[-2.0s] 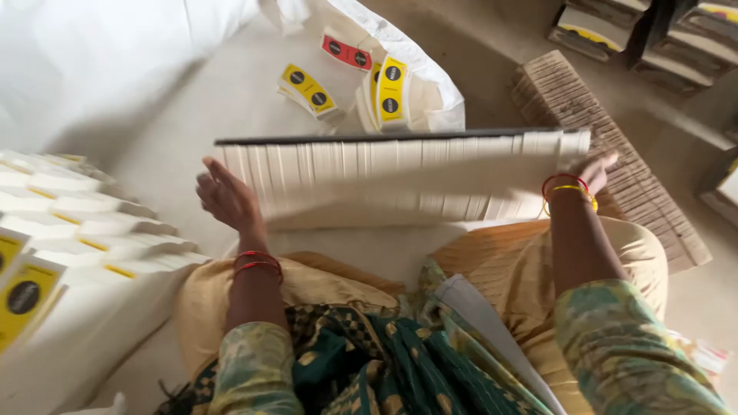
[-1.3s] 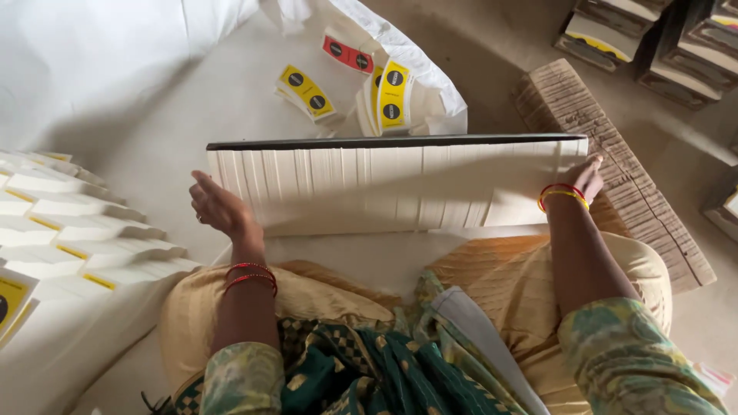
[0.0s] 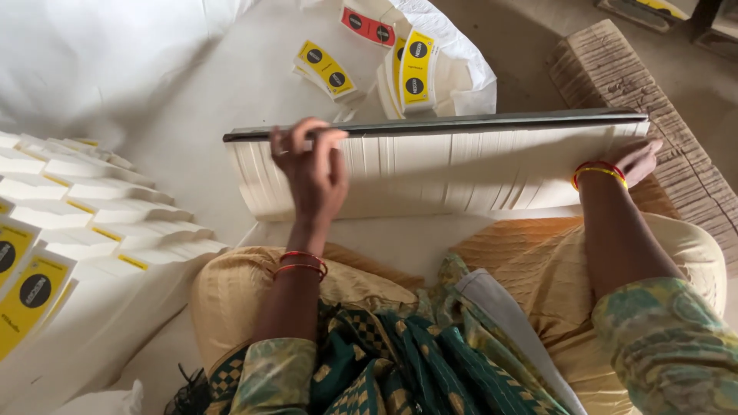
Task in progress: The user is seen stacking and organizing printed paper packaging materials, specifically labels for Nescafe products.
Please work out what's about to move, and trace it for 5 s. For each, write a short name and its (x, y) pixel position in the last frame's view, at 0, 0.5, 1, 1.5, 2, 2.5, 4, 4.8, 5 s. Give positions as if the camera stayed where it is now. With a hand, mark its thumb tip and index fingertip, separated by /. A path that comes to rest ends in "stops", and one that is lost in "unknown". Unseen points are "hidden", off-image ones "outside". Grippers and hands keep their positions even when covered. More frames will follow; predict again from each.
long tray of stacked paper cup blanks: (436, 167) (437, 163) (406, 164) (416, 158) (421, 175) (419, 179) (395, 171) stops
rubber-banded bundle of red labels: hidden hidden hidden hidden hidden hidden hidden (585, 147) (591, 125)
left hand: (327, 144)/(330, 132) (355, 143)/(363, 136) (200, 158)/(217, 161) (212, 159)/(225, 162) (221, 161)/(229, 171) (255, 167)/(248, 181) (467, 319)/(454, 299) (434, 308)/(417, 300) (408, 240)/(394, 235)
right hand: (631, 196)/(607, 207) (640, 207)/(620, 219) (663, 211)/(646, 223) (624, 181)/(618, 196) (637, 113)/(639, 136) (594, 120)/(604, 141) unknown

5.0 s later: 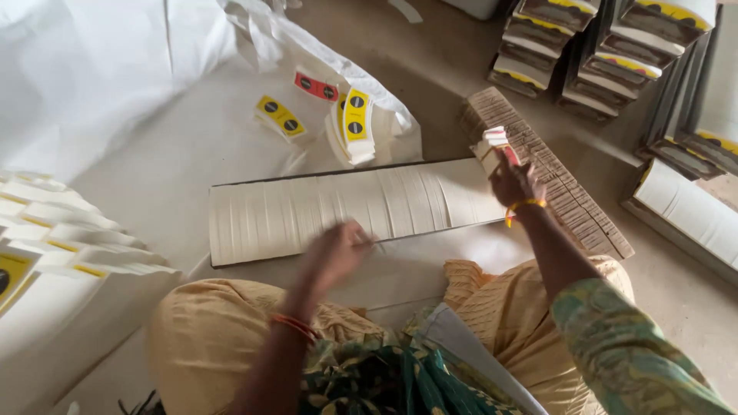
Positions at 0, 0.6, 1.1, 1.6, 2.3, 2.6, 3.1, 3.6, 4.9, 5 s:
long tray of stacked paper cup blanks: (355, 211) (355, 211) (355, 211) (355, 211) (355, 211) (355, 211) (355, 211) (355, 205) (365, 196) (370, 197)
rubber-banded bundle of red labels: (497, 151) (436, 151) (359, 155) (276, 168) (201, 195) (208, 171) (339, 138) (580, 183) (594, 186) (594, 186)
left hand: (374, 243)/(361, 242) (204, 168)/(200, 168) (173, 166)/(169, 165) (151, 173)/(145, 172) (122, 180)/(115, 178) (130, 179)/(122, 176) (216, 168)/(202, 154) (217, 191)/(199, 184) (195, 169)/(203, 194) (198, 169)/(207, 198)
right hand: (504, 169)/(512, 145) (444, 185)/(450, 155) (375, 188)/(375, 156) (305, 204)/(293, 173) (244, 219)/(216, 197) (242, 183)/(226, 157) (379, 171)/(368, 155) (581, 199)/(593, 163) (527, 134)/(524, 153) (525, 132)/(522, 150)

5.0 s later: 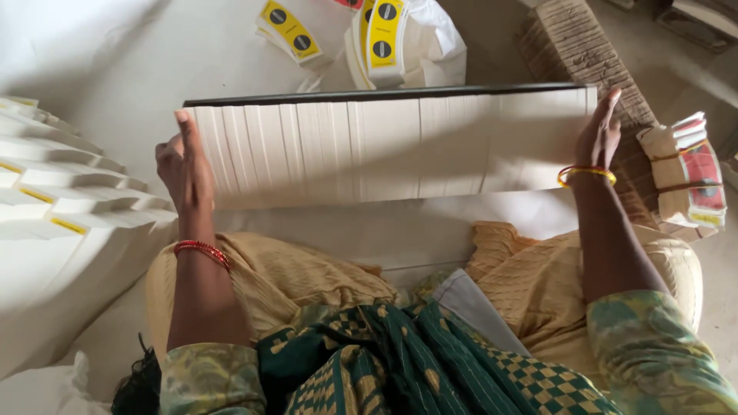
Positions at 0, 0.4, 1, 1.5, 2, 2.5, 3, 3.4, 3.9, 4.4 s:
long tray of stacked paper cup blanks: (394, 145) (391, 164) (378, 162) (394, 163) (372, 177) (364, 178) (389, 165) stops
small bunch of yellow Nescafe labels: (384, 31) (384, 31) (384, 31) (384, 31) (393, 40) (401, 41) (411, 124) (414, 156) stops
left hand: (180, 112)/(200, 141) (208, 121)/(215, 162) (201, 117)/(209, 154) (226, 124)/(204, 133) (224, 124)/(200, 120) (231, 121)/(212, 115) (377, 156)/(372, 132) (383, 162)/(384, 144) (396, 165)/(389, 151) (394, 163)/(387, 150)
right hand: (616, 90)/(600, 108) (567, 112)/(569, 133) (557, 120)/(573, 123) (558, 127)/(580, 124) (380, 56)/(409, 32) (378, 56)/(422, 8) (409, 130)/(448, 96) (444, 157)/(441, 133) (440, 158)/(426, 137) (437, 165)/(428, 132)

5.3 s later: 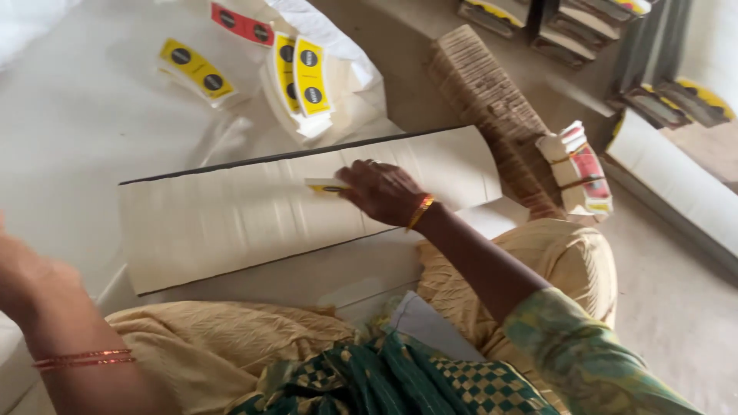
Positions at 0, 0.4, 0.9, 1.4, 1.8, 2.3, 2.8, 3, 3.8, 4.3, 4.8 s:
long tray of stacked paper cup blanks: (321, 207) (321, 207) (303, 204) (305, 202) (304, 201) (300, 207) (285, 211) (284, 213) (295, 200) (299, 206) (284, 223)
rubber-banded bundle of red labels: (577, 172) (577, 172) (577, 172) (577, 172) (577, 172) (567, 163) (531, 122) (480, 145) (536, 166) stops
small bunch of yellow Nescafe labels: (332, 187) (477, 124) (488, 126) (486, 131) (479, 132) hidden hidden hidden hidden hidden hidden
left hand: (8, 193)/(16, 185) (84, 180)/(59, 186) (112, 191)/(94, 218) (117, 189)/(99, 233) (94, 179)/(87, 219) (101, 181)/(91, 213) (99, 179)/(87, 211) (95, 189)/(85, 219) (85, 179)/(87, 223) (102, 177)/(76, 210) (103, 174)/(86, 197)
right hand: (343, 195)/(343, 177) (484, 137)/(485, 117) (484, 135)/(498, 122) (480, 131)/(495, 127) (479, 132)/(489, 135) (498, 133)/(512, 120) (509, 143)/(549, 108) (500, 149)/(530, 118) (468, 142)/(472, 139) (456, 148)/(464, 132) (281, 104)/(311, 66)

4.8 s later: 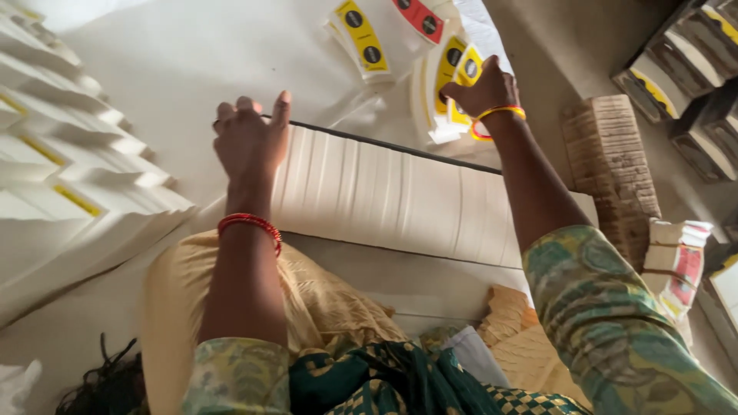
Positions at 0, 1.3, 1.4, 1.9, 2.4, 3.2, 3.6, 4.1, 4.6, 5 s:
long tray of stacked paper cup blanks: (421, 205) (453, 206) (453, 206) (453, 206) (453, 206) (411, 199) (404, 202) (402, 200) (417, 205) (414, 199)
rubber-banded bundle of red labels: (675, 267) (675, 267) (675, 267) (675, 267) (675, 267) (675, 267) (675, 267) (675, 267) (685, 270) (701, 215)
small bunch of yellow Nescafe labels: (466, 83) (463, 200) (471, 205) (473, 203) (587, 180) (607, 216) (608, 207) (603, 201) (601, 235) (601, 235)
left hand: (285, 97)/(256, 111) (452, 210)/(461, 193) (452, 211)/(464, 194) (451, 208)/(457, 196) (304, 90)/(297, 54) (267, 116)/(241, 134) (268, 106)/(238, 136) (262, 99)/(238, 132) (267, 108)/(245, 133) (269, 108)/(247, 133)
right hand: (444, 91)/(486, 65) (487, 226)/(495, 201) (486, 223)/(495, 198) (495, 220)/(510, 183) (593, 203)/(610, 182) (609, 218)/(622, 205) (604, 201)/(617, 199) (602, 199)/(607, 204) (607, 204)/(646, 204) (644, 235)/(713, 220)

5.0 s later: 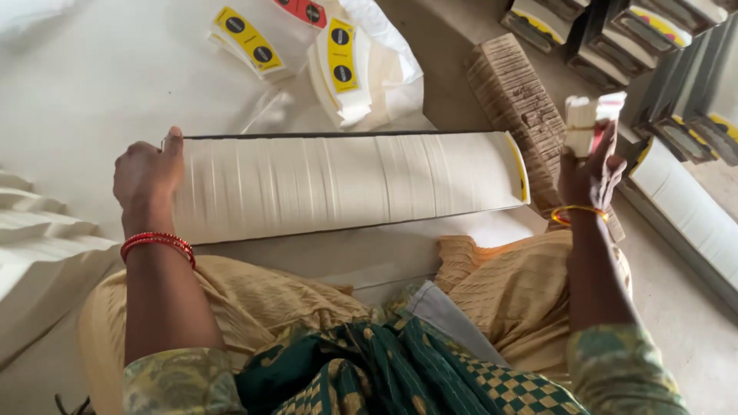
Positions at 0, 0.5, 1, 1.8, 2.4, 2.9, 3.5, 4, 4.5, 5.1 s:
long tray of stacked paper cup blanks: (346, 184) (350, 183) (348, 177) (347, 177) (356, 179) (359, 178) (369, 178) (368, 169) (361, 178) (367, 178)
rubber-banded bundle of red labels: (592, 129) (532, 140) (512, 139) (504, 139) (421, 129) (320, 137) (208, 201) (599, 115) (618, 147) (618, 147)
left hand: (175, 132)/(163, 162) (180, 124)/(162, 159) (173, 114)/(146, 131) (179, 106)/(158, 127) (169, 103)/(152, 123) (164, 97)/(151, 118) (134, 99)/(130, 104) (224, 144)/(184, 157) (224, 152)/(195, 169) (207, 131)/(183, 165)
right hand: (558, 161)/(606, 131) (521, 168)/(544, 143) (538, 151)/(559, 127) (509, 159)/(529, 130) (410, 167)/(421, 134) (340, 183)/(340, 147) (257, 211)/(240, 177) (578, 142)/(609, 116) (523, 146)/(526, 146) (526, 137)/(533, 147)

